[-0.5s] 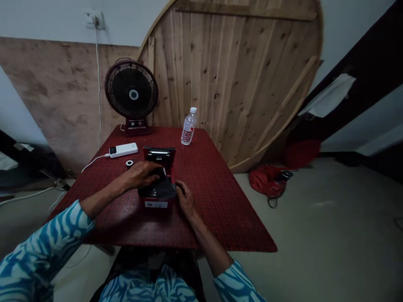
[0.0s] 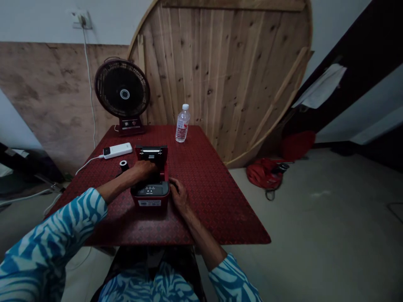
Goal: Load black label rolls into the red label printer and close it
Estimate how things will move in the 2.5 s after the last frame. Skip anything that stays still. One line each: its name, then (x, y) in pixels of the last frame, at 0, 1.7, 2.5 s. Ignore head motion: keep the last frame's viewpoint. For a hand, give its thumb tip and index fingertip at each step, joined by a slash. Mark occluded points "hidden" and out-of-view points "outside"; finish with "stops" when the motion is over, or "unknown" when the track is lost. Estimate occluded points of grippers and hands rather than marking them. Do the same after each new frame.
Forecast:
left hand: (152, 175)/(154, 177) (147, 193)/(152, 192) (145, 194)/(151, 193)
right hand: (171, 185)/(167, 180) (248, 171)/(249, 165) unknown

